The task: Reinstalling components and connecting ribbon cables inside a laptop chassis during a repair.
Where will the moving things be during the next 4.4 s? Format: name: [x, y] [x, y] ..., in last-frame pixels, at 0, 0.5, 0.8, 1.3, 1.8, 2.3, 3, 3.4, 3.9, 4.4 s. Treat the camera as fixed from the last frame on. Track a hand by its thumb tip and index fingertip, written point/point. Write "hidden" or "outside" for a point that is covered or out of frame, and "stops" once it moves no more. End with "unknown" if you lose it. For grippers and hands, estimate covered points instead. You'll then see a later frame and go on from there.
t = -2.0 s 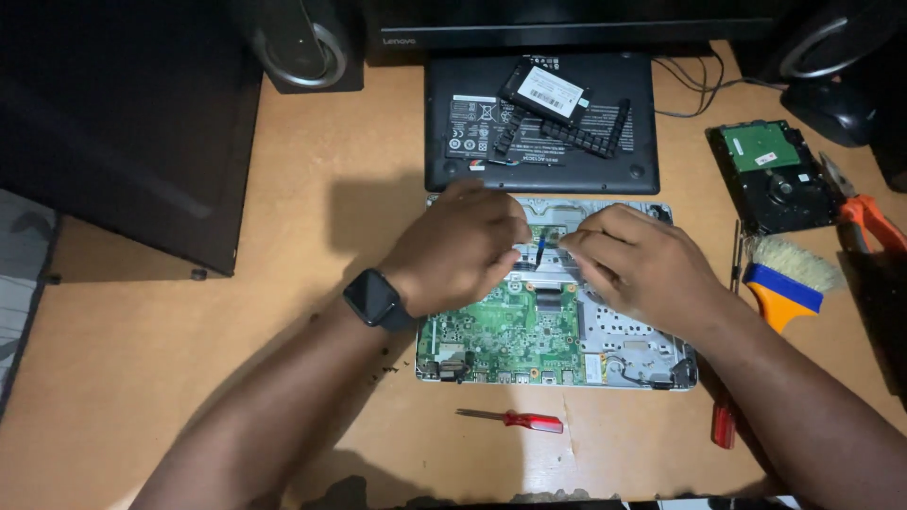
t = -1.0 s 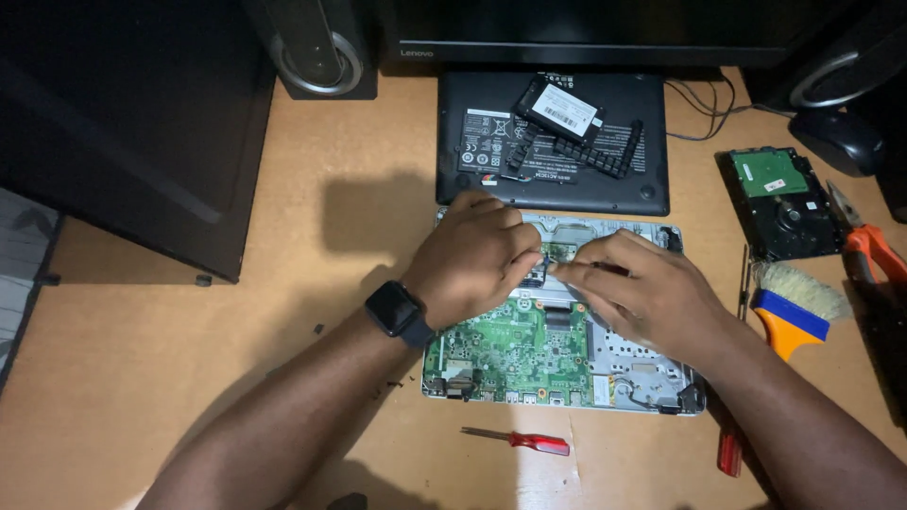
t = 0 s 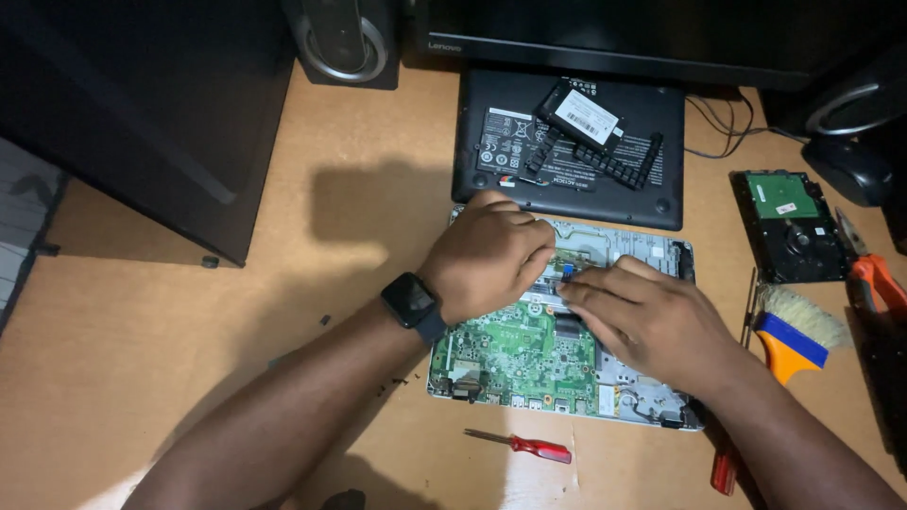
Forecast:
left hand: [551, 248]/[543, 256] [546, 256]/[550, 250] [545, 262]/[547, 256] [544, 281]/[512, 290] [539, 277]/[521, 286] [556, 288]/[539, 283] [554, 297]/[547, 282] [557, 291]/[549, 277] [555, 289]/[558, 264] [532, 285]/[538, 263]
right hand: [576, 309]/[567, 305] [563, 307]/[556, 294] [567, 297]/[555, 285] [582, 299]/[573, 293] [590, 293]/[587, 289] [581, 288]/[577, 290] [591, 284]/[594, 271] [592, 281]/[593, 275] [579, 294]/[576, 288] [581, 287]/[576, 281]

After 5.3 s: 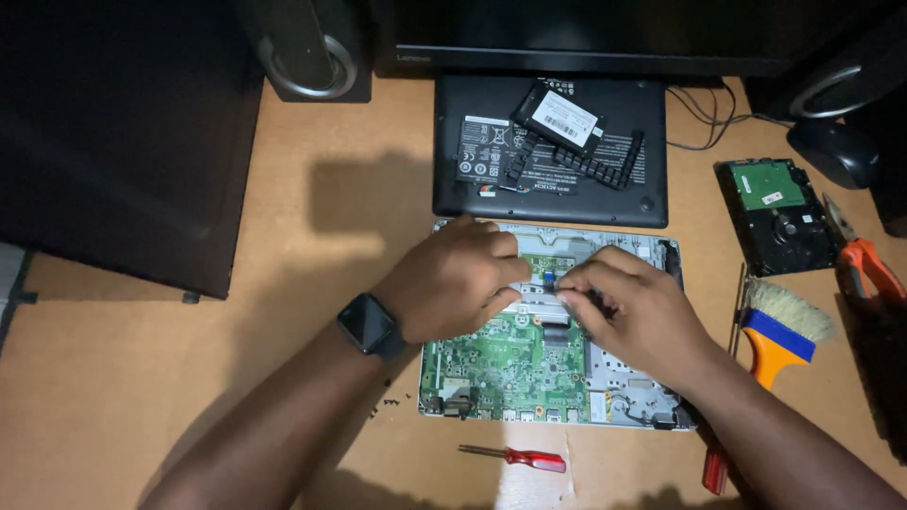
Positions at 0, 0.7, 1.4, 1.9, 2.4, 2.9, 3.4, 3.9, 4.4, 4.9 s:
left hand: [514, 297]/[506, 286] [532, 287]/[525, 283] [530, 286]/[537, 272] [536, 274]/[526, 281] [532, 278]/[523, 285] [536, 279]/[529, 284] [536, 277]/[530, 279] [537, 289]/[535, 282] [533, 283]/[527, 287] [537, 283]/[532, 281]
right hand: [566, 295]/[567, 286] [582, 290]/[567, 263] [575, 304]/[553, 273] [567, 299]/[553, 266] [574, 311]/[554, 269] [578, 329]/[554, 278] [572, 310]/[554, 267] stops

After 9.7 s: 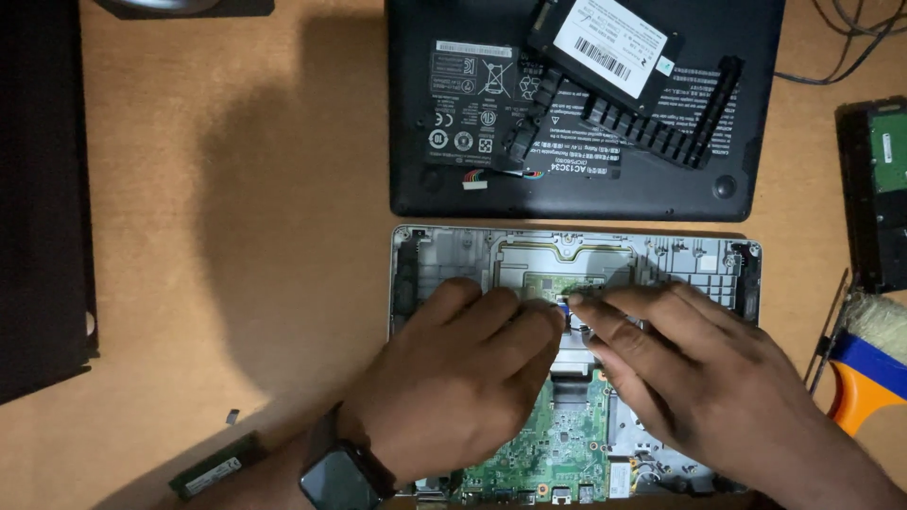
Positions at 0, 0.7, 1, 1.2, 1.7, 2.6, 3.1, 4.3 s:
narrow ribbon cable with blue tab: [564, 312] [564, 313] [562, 315] [562, 318] [564, 320] [563, 312] [563, 319] [565, 330]
left hand: [547, 349]/[544, 329] [548, 353]/[541, 339] [542, 353]/[519, 363] [539, 359]/[517, 370] [534, 360]/[519, 371] [537, 354]/[548, 334] [551, 349]/[535, 334] [558, 344]/[550, 338]
right hand: [600, 359]/[578, 301] [610, 348]/[576, 312] [579, 311]/[573, 296] [572, 310]/[579, 301] [591, 310]/[594, 294] [569, 359]/[574, 312] [597, 339]/[587, 312] [579, 354]/[570, 335]

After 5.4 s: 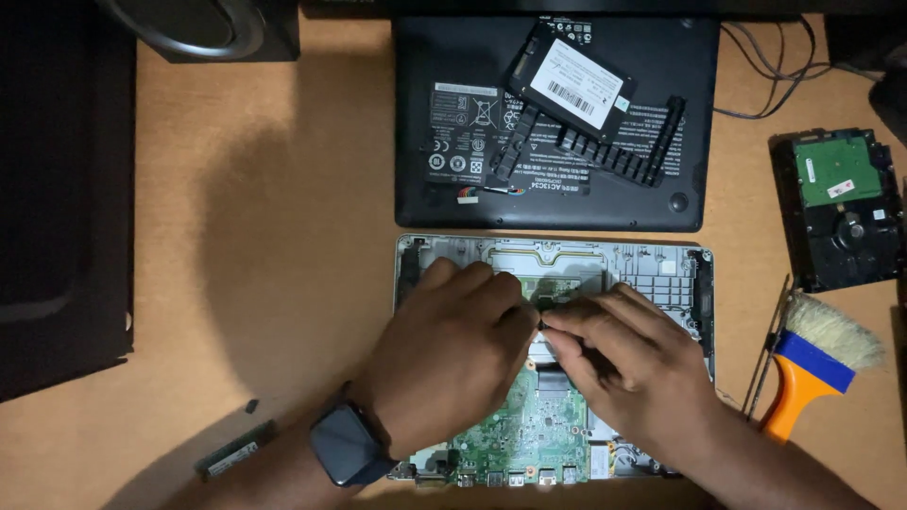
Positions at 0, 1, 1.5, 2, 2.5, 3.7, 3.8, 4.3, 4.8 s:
narrow ribbon cable with blue tab: [540, 322] [542, 306] [546, 310] [554, 315] [556, 320] [544, 301] stops
left hand: [523, 330]/[515, 330] [522, 340]/[517, 333] [518, 308]/[527, 300] [508, 299]/[522, 313] [511, 312]/[512, 326] [521, 342]/[535, 308] [520, 345]/[535, 308] [520, 336]/[535, 306] [518, 340]/[541, 302]
right hand: [548, 341]/[545, 316] [554, 347]/[545, 318] [590, 307]/[582, 285] [599, 316]/[591, 299] [578, 343]/[573, 325] [565, 340]/[557, 297] [562, 339]/[554, 302] stops

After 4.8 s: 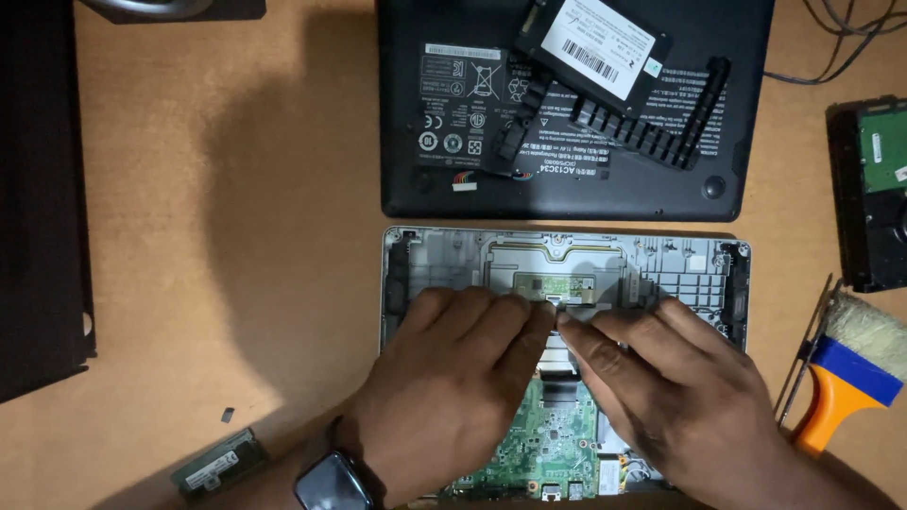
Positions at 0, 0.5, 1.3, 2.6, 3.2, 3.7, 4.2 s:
left hand: [521, 354]/[549, 310] [525, 357]/[547, 315] [523, 358]/[544, 318] [537, 364]/[540, 324] [532, 352]/[542, 328] [534, 346]/[516, 354] [500, 345]/[499, 358]
right hand: [578, 355]/[566, 318] [572, 353]/[569, 319] [573, 358]/[568, 317] [581, 353]/[567, 312] [578, 363]/[564, 318] [552, 343]/[560, 308] [549, 342]/[551, 310]

